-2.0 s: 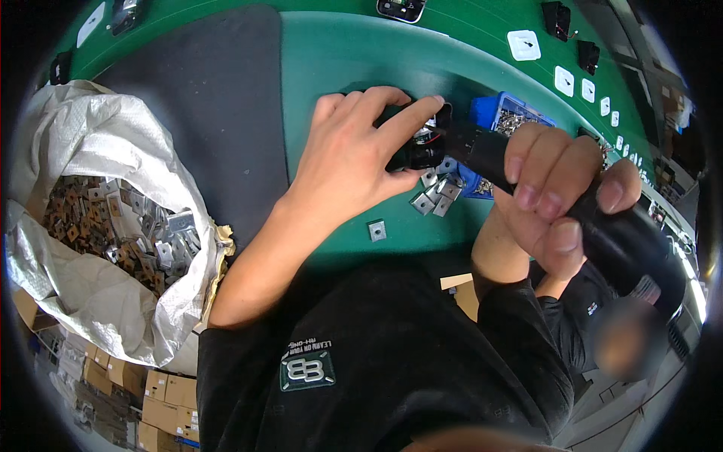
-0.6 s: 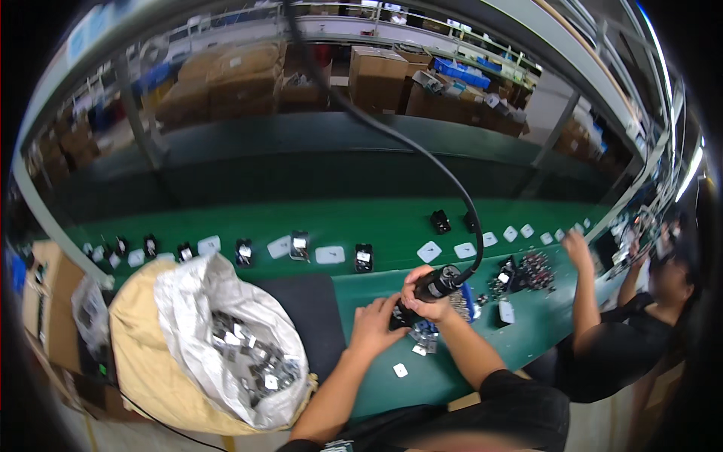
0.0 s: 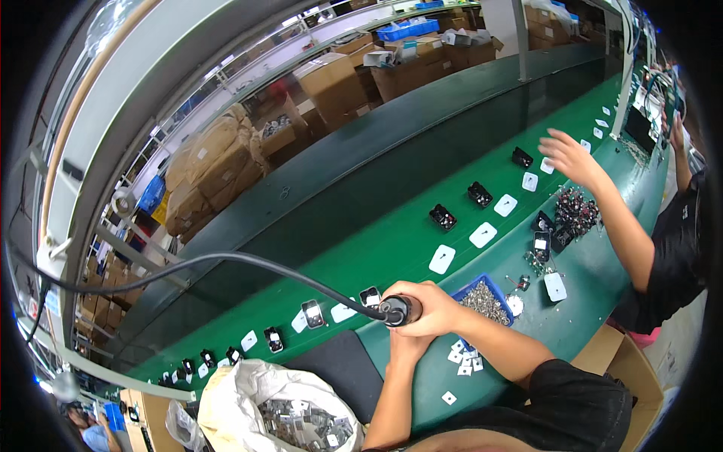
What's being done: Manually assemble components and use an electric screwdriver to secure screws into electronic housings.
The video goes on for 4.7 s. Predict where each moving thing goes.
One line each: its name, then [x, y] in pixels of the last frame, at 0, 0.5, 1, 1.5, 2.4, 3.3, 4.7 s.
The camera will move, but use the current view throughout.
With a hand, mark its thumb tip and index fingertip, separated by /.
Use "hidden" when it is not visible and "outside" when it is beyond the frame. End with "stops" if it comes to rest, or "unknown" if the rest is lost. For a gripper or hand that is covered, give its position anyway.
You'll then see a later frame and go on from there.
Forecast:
black electric screwdriver: [398, 310] [454, 280] [500, 243] [482, 253] [485, 267] [483, 246] [488, 261]
black plastic housing: [431, 329] [430, 316] [421, 298] [403, 277] stops
black plastic housing: [443, 217] [443, 217] [443, 217] [443, 217] [443, 217] [443, 217] [417, 340]
square metal plate: [448, 398] [448, 398] [448, 398] [448, 398] [451, 400] [401, 264] [417, 337]
left hand: [441, 320]/[429, 301] [446, 329]/[423, 302] [437, 311]/[413, 283] [428, 317]/[412, 298] [445, 410]/[444, 395] [399, 270]/[390, 268] [416, 339]/[409, 330]
right hand: [393, 328]/[385, 303] [428, 302]/[427, 277] [477, 269]/[473, 234] [456, 280]/[455, 252] [490, 251]/[478, 220] [463, 239]/[462, 230] [487, 242]/[470, 219]

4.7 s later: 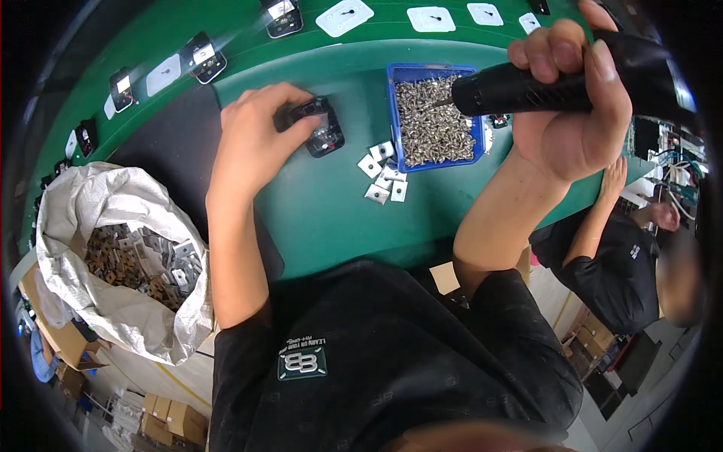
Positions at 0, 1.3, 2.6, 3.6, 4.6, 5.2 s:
black electric screwdriver: [565, 85] [571, 170] [538, 205] [499, 185] [418, 112] [368, 128]
black plastic housing: [316, 125] [319, 116] [319, 116] [319, 116] [332, 131] [330, 133]
square metal plate: [317, 120] [322, 117] [322, 117] [322, 117] [338, 123] [334, 124]
left hand: [313, 121]/[306, 102] [435, 147]/[443, 131] [354, 177]/[362, 162] [356, 174]/[356, 142] [333, 158]/[331, 97] [330, 158]/[328, 99]
right hand: [608, 70]/[579, 5] [650, 256]/[667, 185] [630, 344]/[678, 253] [597, 297]/[641, 195] [433, 128]/[460, 31] [368, 162]/[410, 93]

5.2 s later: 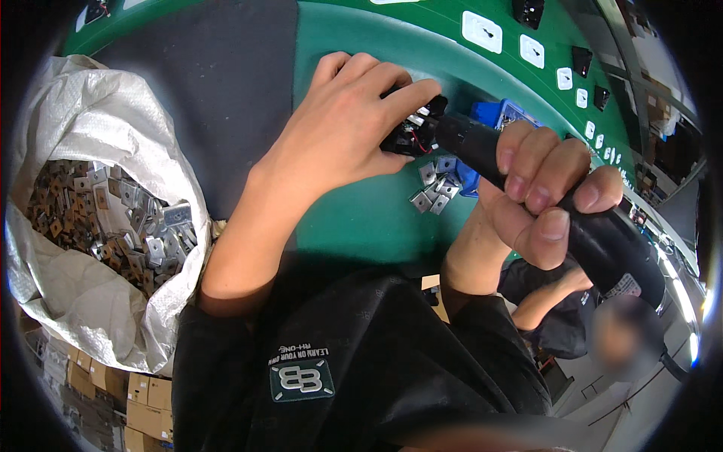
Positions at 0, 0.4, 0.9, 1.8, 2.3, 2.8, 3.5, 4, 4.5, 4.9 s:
black electric screwdriver: [554, 198] [612, 296] [606, 193] [605, 239] [604, 245] [605, 255] [602, 240] [592, 246] [590, 267] [581, 274]
black plastic housing: [413, 125] [409, 117] [419, 13] outside stops
black plastic housing: hidden hidden hidden hidden hidden [541, 0] outside [433, 131] [441, 119] [447, 109]
square metal plate: [417, 116] [413, 108] [430, 0] outside stops
square metal plate: hidden hidden hidden hidden [455, 166] [542, 11] outside hidden hidden hidden
left hand: [398, 150]/[434, 93] [392, 146]/[435, 83] [439, 42]/outside [437, 182]/[445, 158] [434, 168]/[445, 149] [521, 13]/outside outside [429, 112]/[433, 92] [472, 193]/[504, 167] [474, 194]/[484, 183]
right hand: [552, 233]/[598, 201] [613, 382]/[656, 350] [612, 185]/[639, 166] [616, 255]/[654, 223] [615, 263]/[653, 237] [604, 269]/[635, 245] [603, 257]/[632, 233] [605, 274]/[631, 247] [602, 326]/[637, 295] [599, 345]/[634, 307]

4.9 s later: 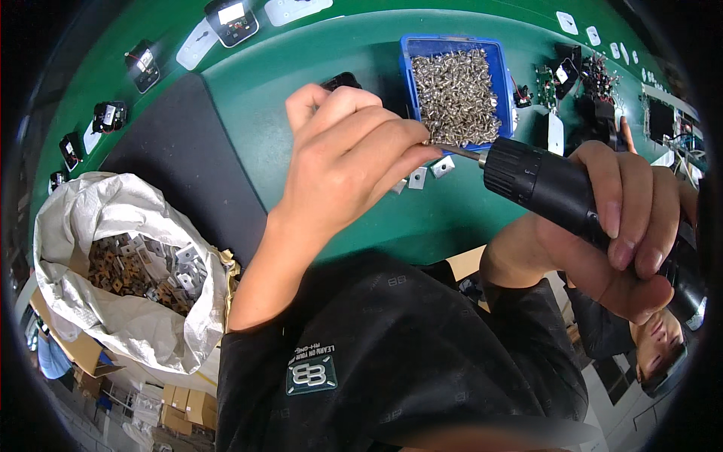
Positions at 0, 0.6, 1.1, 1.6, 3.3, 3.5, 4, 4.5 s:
black electric screwdriver: [587, 207] [573, 212] [529, 140] [489, 105] [577, 78] [581, 87] [612, 105] [642, 157]
black plastic housing: [342, 82] [342, 82] [342, 82] [357, 113] [246, 6] stops
square metal plate: hidden [338, 100] [338, 100] [353, 105] [239, 7] stops
square metal plate: hidden hidden hidden hidden [379, 150] [379, 150] [383, 161] outside
left hand: [422, 155]/[417, 137] [418, 174]/[410, 150] [352, 156]/[334, 69] [362, 146]/[362, 72] [283, 16]/outside [365, 130]/[367, 92] [377, 165]/[373, 151] outside
right hand: [641, 323]/[692, 240] [634, 325]/[688, 242] [596, 228]/[652, 125] [543, 142]/[579, 38] [557, 66]/[588, 14] [570, 70]/[602, 17] [608, 94]/[636, 37] [613, 154]/[647, 93]

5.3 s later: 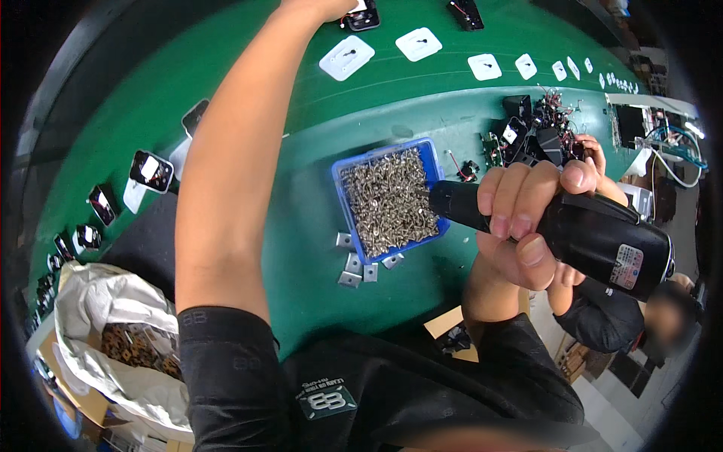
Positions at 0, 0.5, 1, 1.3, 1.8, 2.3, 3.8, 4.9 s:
black electric screwdriver: [554, 224] [532, 254] [499, 325] [480, 327] [450, 337] [365, 313] [475, 290] [519, 223]
black plastic housing: [361, 14] [288, 241] [278, 233] [278, 233] [278, 233] [295, 232] [293, 217] [261, 119]
square metal plate: [357, 6] [293, 223] [291, 224] [290, 225] [290, 225] [291, 225] [287, 210] [254, 116]
left hand: outside [286, 224]/[276, 202] [373, 269]/[375, 252] [358, 272]/[346, 269] [359, 281]/[338, 274] [313, 254]/[277, 200] [304, 240]/[281, 190] [346, 251]/[341, 235]
right hand: [523, 266]/[577, 164] [560, 287]/[613, 186] [557, 402]/[611, 350] [545, 411]/[598, 358] [508, 415]/[556, 378] [393, 361]/[422, 306] [508, 340]/[572, 305] [536, 241]/[583, 152]

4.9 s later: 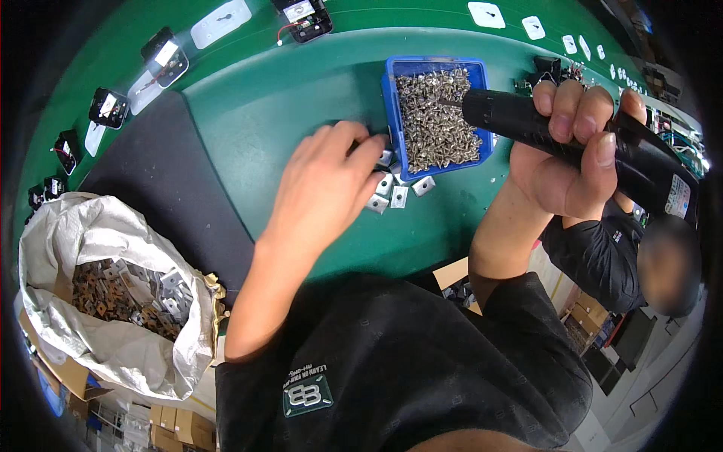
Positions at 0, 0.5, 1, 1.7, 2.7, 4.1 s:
black electric screwdriver: [587, 138] [589, 158] [588, 173] [579, 217] [567, 244] [623, 65]
square metal plate: [384, 157] [374, 159] [354, 82] [378, 168] [360, 211] hidden
left hand: [375, 172]/[374, 150] [363, 168]/[362, 158] [348, 85]/[341, 74] [399, 192]/[406, 176] [410, 199]/[415, 179] outside
right hand: [605, 155]/[637, 88] [598, 163]/[632, 101] [611, 196]/[653, 133] [616, 297]/[663, 232] [614, 343]/[665, 275] unknown

